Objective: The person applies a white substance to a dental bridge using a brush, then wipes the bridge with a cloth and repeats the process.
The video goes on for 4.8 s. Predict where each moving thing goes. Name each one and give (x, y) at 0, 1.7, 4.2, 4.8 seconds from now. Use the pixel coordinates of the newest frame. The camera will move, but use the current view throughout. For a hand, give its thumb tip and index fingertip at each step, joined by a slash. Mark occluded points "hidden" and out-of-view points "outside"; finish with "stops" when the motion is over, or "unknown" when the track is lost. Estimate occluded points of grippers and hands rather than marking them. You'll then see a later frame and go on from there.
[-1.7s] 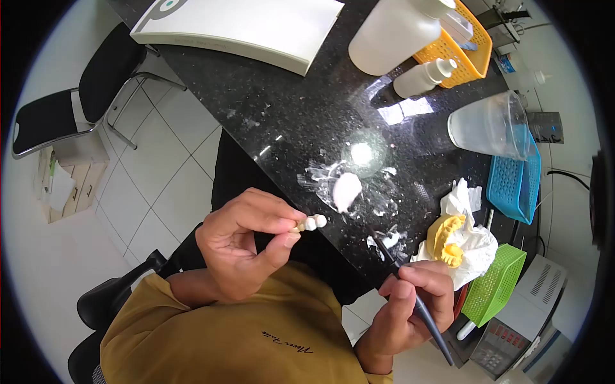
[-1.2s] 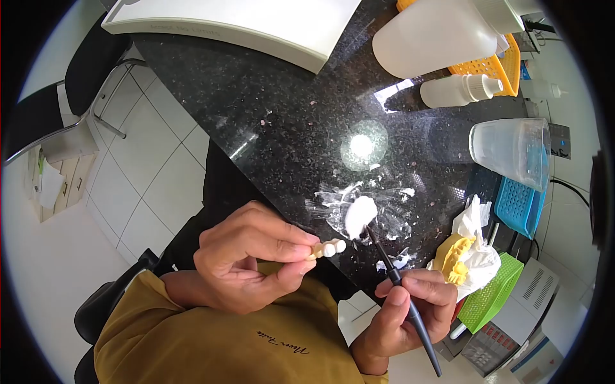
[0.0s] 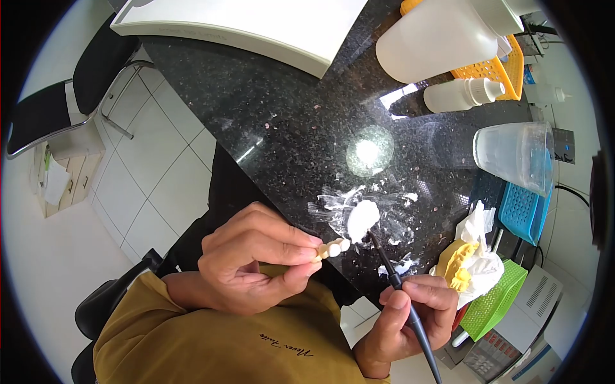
black brush: (407, 305) (376, 311) stops
right hand: (389, 289)/(408, 284) (359, 325)/(382, 312) stops

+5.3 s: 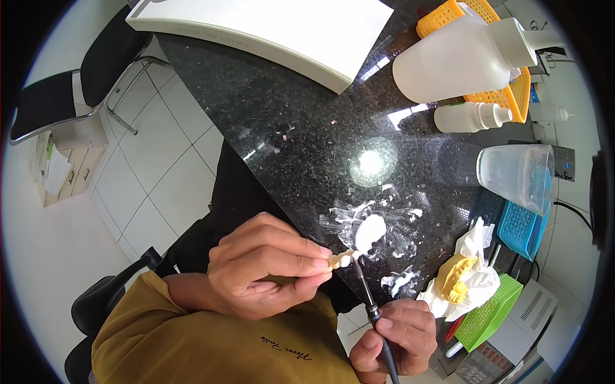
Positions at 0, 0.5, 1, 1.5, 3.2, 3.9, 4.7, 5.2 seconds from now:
white and beige dental bridge: (341, 260) (343, 259) (334, 263) (336, 274) (335, 276) stops
black brush: (377, 320) (375, 320) (419, 325) (399, 319) (383, 331) stops
left hand: (330, 269)/(317, 262) (329, 267)/(323, 259) (315, 268)/(308, 261) (317, 279)/(315, 274) (316, 277)/(314, 272) stops
right hand: (363, 330)/(383, 321) (362, 329)/(381, 322) (402, 322)/(420, 309) (387, 303)/(403, 299) (369, 328)/(385, 325) stops

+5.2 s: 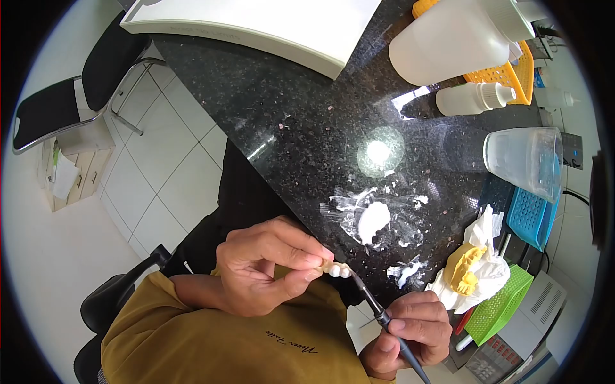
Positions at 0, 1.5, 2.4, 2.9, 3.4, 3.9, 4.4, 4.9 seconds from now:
white and beige dental bridge: (336, 269) (342, 263) (340, 262) (337, 260) (417, 329) (441, 329) stops
black brush: (389, 325) (389, 322) (378, 321) (442, 368) (481, 352) (478, 349) (470, 353) (464, 348)
white paper tissue: (486, 268) (486, 268) (486, 268) (486, 268) (486, 268) (479, 283) (473, 290) (467, 287)
left hand: (315, 266)/(314, 260) (325, 269)/(318, 263) (324, 271)/(312, 265) (319, 268)/(314, 262) (398, 333)/(404, 331) (422, 332)/(431, 329) (419, 328)/(430, 327) (422, 327)/(433, 326)
right hand: (377, 323)/(393, 320) (375, 336)/(398, 325) (367, 331)/(383, 323) outside/(443, 375) (479, 317)/(500, 313) (476, 320)/(483, 318) (444, 330)/(467, 327) (433, 328)/(456, 323)

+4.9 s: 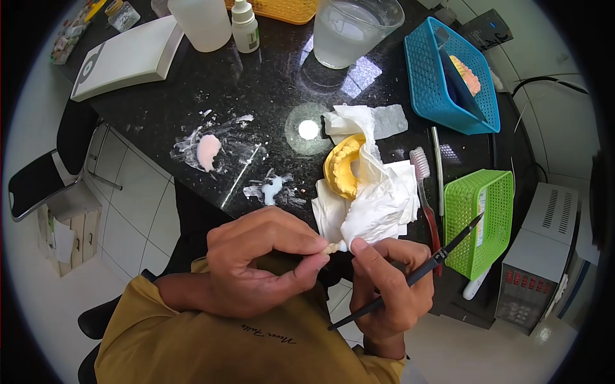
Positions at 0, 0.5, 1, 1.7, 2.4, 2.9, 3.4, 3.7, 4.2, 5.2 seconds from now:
white and beige dental bridge: (335, 248) (335, 245) (289, 250) (199, 228) (158, 153) (163, 152) (214, 226) (224, 222) stops
black brush: (410, 277) (438, 286) (438, 313) (509, 272) (509, 144) (481, 243) (336, 275) (332, 256) (330, 254) (288, 282)
white paper tissue: (378, 195) (388, 188) (382, 179) stops
left hand: (316, 252)/(316, 242) (308, 243)/(309, 231) (277, 225)/(293, 221) (196, 199)/(209, 200) (155, 133)/(163, 136) (160, 133)/(167, 138) (214, 199)/(220, 203) (226, 197)/(231, 202) unknown
right hand: (355, 259)/(359, 235) (408, 244)/(425, 227) (431, 352)/(435, 283) (513, 267)/(518, 243) (477, 112)/(476, 106) (464, 221)/(468, 200) (329, 261)/(350, 254) (317, 240)/(333, 235) (312, 241)/(328, 233) (281, 292)/(293, 285)

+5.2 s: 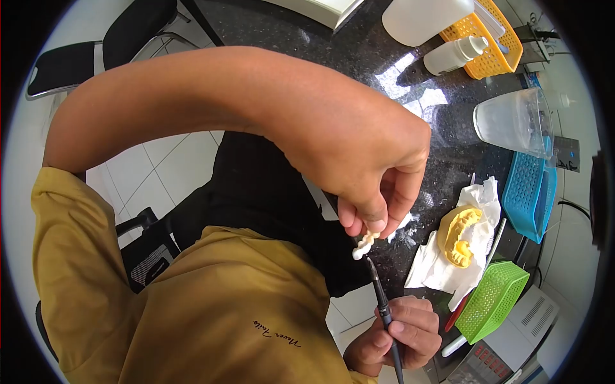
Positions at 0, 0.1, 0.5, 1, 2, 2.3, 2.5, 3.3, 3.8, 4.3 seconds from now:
white and beige dental bridge: (364, 246) (364, 246) (364, 247) (365, 247) (364, 246) (369, 246) (389, 274) (420, 299) (419, 299) (395, 298)
black brush: (386, 317) (386, 317) (384, 317) (387, 317) (429, 339) (411, 338) (469, 361) (444, 336) (438, 335) (427, 359)
white paper tissue: (471, 246) (471, 246) (471, 246) (471, 246) (471, 246) (471, 246) (471, 246) (463, 265) (458, 264) (465, 264)
left hand: (379, 216)/(373, 221) (376, 217)/(372, 221) (375, 217)/(371, 219) (374, 217)/(373, 222) (376, 220)/(374, 223) (384, 226)/(379, 226) (404, 256)/(401, 254) (424, 280)/(420, 279) (425, 279)/(422, 277) (411, 279)/(407, 279)
right hand: (371, 323)/(394, 322) (370, 321)/(394, 321) (365, 318)/(389, 316) (365, 319)/(391, 318) (409, 368)/(428, 346) (400, 329)/(417, 326) (457, 360)/(466, 335) (421, 312)/(429, 308) (412, 313)/(422, 305) (412, 362)/(437, 351)

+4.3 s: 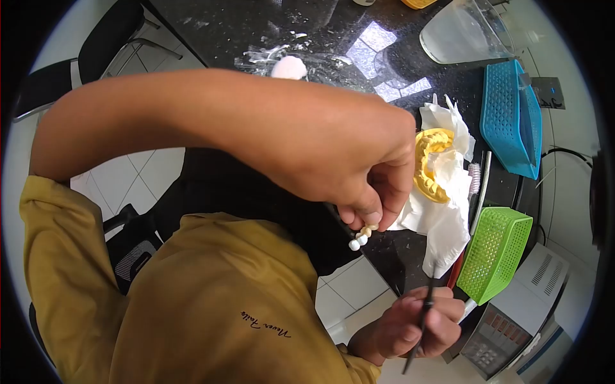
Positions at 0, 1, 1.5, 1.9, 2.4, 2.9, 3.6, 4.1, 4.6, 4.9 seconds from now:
black brush: (422, 321) (394, 305) (392, 305) (389, 308) (389, 309) (393, 308) (384, 312) stops
left hand: (375, 209)/(373, 213) (367, 206)/(367, 212) (369, 206)/(368, 210) (370, 204)/(368, 211) (371, 203)/(370, 211) (369, 202)/(367, 210) stops
right hand: (402, 327)/(433, 309) (380, 303)/(401, 301) (378, 303)/(396, 299) (373, 305)/(393, 304) (371, 312)/(393, 304) (380, 304)/(399, 303) (359, 313)/(388, 312) (355, 308)/(385, 309) stops

